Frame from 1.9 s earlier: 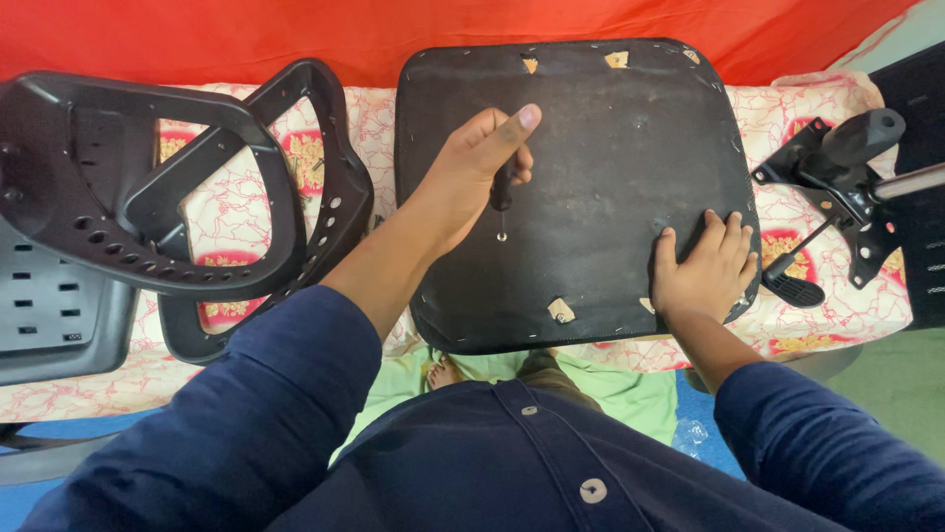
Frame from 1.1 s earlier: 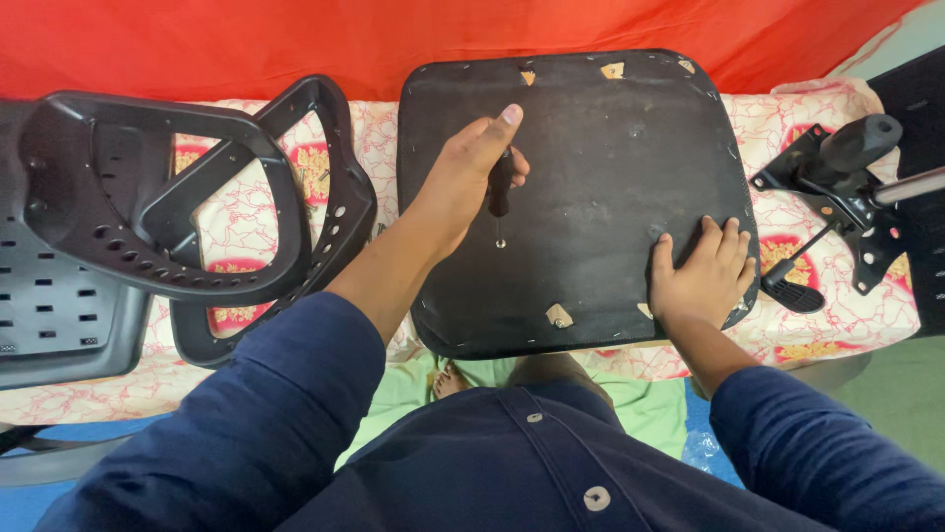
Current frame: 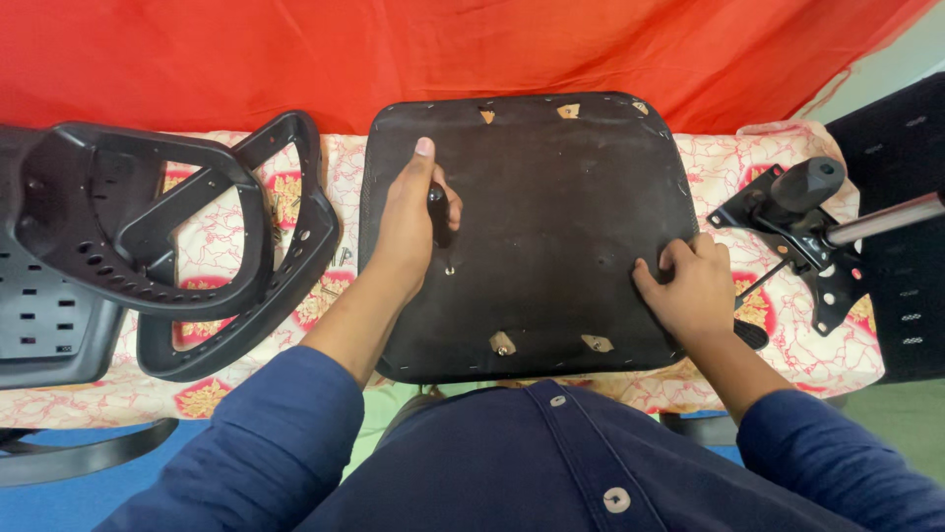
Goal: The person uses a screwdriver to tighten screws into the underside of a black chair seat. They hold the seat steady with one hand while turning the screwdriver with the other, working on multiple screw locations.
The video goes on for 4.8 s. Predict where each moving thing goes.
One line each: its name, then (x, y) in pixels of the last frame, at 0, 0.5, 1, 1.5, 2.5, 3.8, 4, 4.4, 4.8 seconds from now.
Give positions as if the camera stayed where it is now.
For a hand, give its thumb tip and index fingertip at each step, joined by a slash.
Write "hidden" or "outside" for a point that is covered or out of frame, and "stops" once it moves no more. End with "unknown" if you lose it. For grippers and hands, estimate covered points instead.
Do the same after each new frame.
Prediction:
left hand: (423, 147)/(443, 189) (397, 149)/(435, 197) (428, 153)/(447, 200) (437, 156)/(440, 189) (420, 146)/(427, 177) (435, 141)/(461, 195) (433, 142)/(445, 184) (422, 139)/(454, 198) (441, 136)/(444, 174)

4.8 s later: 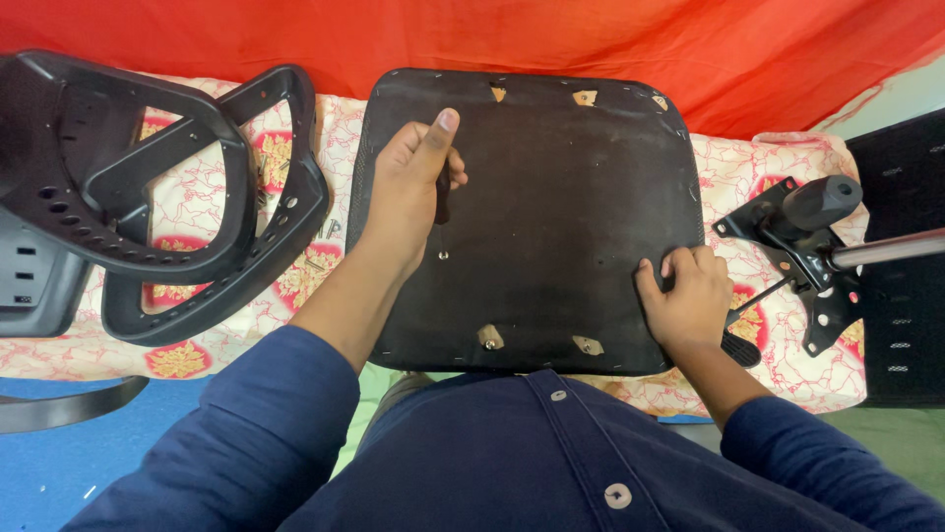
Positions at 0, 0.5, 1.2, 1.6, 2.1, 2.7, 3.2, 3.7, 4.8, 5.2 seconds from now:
black-handled screwdriver: (442, 202) (435, 198) (435, 203) (439, 209) (432, 206) (437, 213) (439, 204) (420, 203) (423, 213) (424, 216)
left hand: (448, 112)/(448, 154) (417, 114)/(438, 160) (409, 139)/(443, 189) (437, 145)/(441, 194) (427, 125)/(441, 179) (440, 142)/(444, 190) (429, 129)/(448, 193) (457, 175)/(444, 204) (431, 158)/(446, 214) (442, 155)/(434, 203)
right hand: (643, 265)/(668, 279) (643, 267)/(668, 280) (643, 268)/(669, 280) (644, 268)/(669, 280) (660, 262)/(705, 238) (620, 271)/(670, 238) stops

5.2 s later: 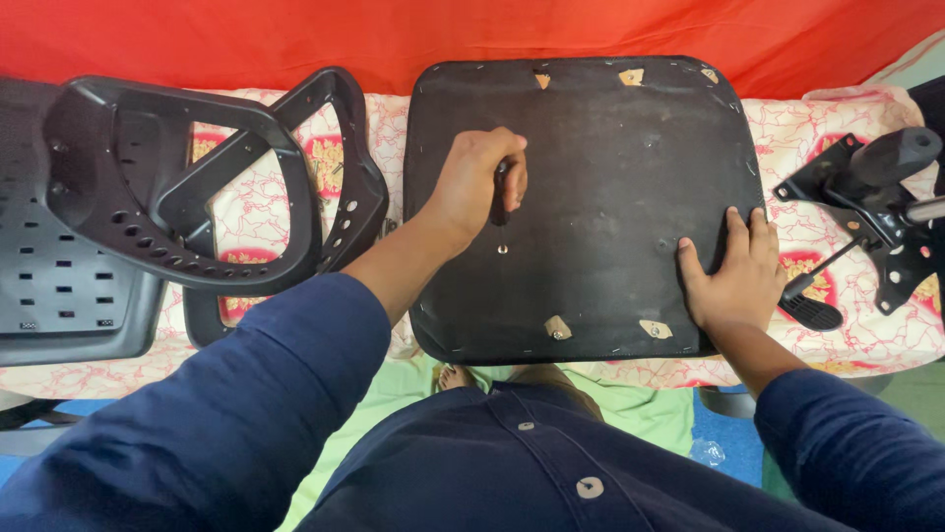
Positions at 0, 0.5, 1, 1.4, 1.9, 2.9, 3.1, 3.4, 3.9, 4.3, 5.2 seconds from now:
black-handled screwdriver: (499, 199) (523, 185) (527, 204) (528, 195) (500, 199) (501, 187) (520, 194) (530, 192) (489, 188) (523, 192) (494, 189)
left hand: (517, 136)/(509, 186) (519, 122)/(534, 173) (552, 152)/(533, 191) (539, 133)/(539, 188) (517, 147)/(515, 182) (525, 124)/(516, 180) (541, 141)/(522, 170) (518, 137)/(547, 189) (506, 113)/(495, 164) (520, 139)/(533, 191) (494, 127)/(495, 156)

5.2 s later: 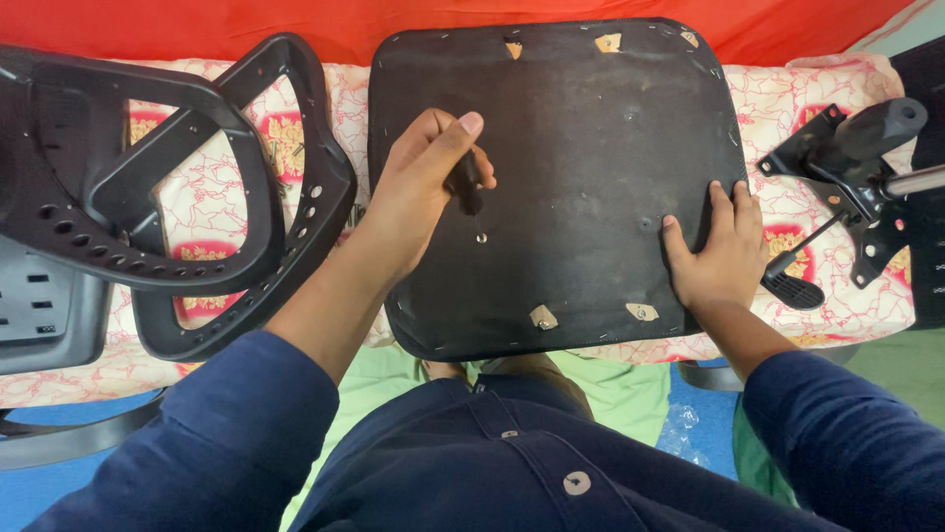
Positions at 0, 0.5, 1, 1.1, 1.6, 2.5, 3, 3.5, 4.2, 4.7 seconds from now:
black-handled screwdriver: (467, 186) (485, 182) (474, 167) (460, 172) (470, 195) (477, 191) (467, 188) (503, 192) (502, 189) (461, 187)
left hand: (462, 120)/(465, 151) (475, 108)/(495, 172) (510, 136)/(490, 174) (500, 140)/(486, 179) (471, 130)/(484, 194) (480, 123)/(486, 184) (460, 109)/(467, 158) (507, 128)/(512, 196) (504, 128)/(513, 181) (476, 129)/(470, 185)

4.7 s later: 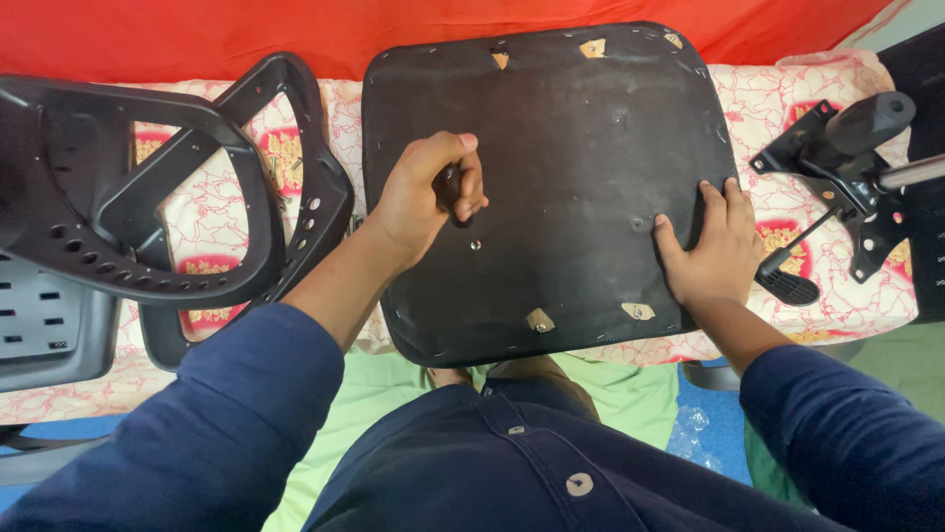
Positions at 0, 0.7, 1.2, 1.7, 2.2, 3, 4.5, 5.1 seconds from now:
black-handled screwdriver: (452, 195) (479, 196) (488, 208) (479, 203) (454, 193) (503, 217) (509, 204) (477, 197)
left hand: (465, 138)/(461, 193) (474, 121)/(485, 194) (509, 164)/(503, 173) (470, 145)/(485, 201) (446, 119)/(454, 149) (525, 185)/(517, 202) (493, 143)/(517, 203) (517, 170)/(497, 200)

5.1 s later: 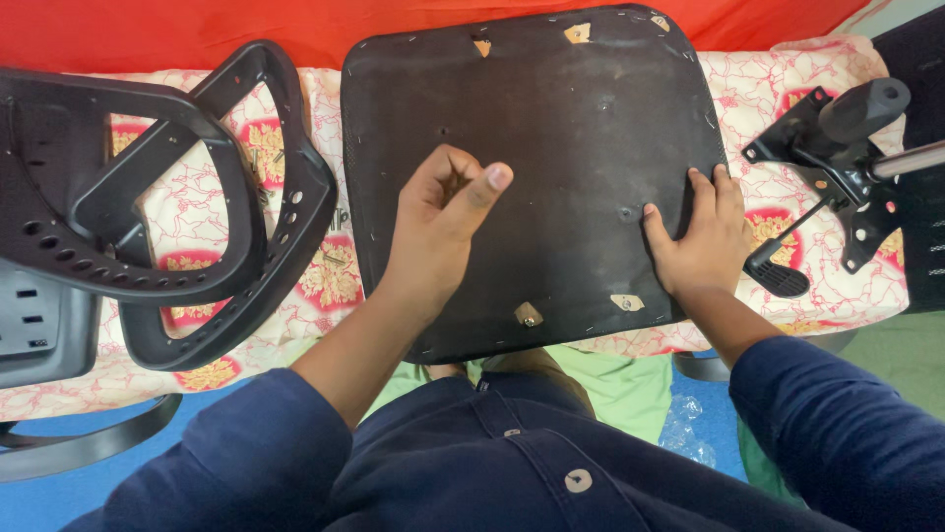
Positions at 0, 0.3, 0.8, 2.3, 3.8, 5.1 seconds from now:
black-handled screwdriver: (456, 192) (505, 214) (489, 198) (470, 188) (454, 188) (471, 187)
left hand: (494, 164)/(477, 194) (502, 160)/(514, 217) (492, 142)/(489, 192) (472, 117)/(481, 165) (452, 111)/(473, 166) (463, 95)/(489, 166)

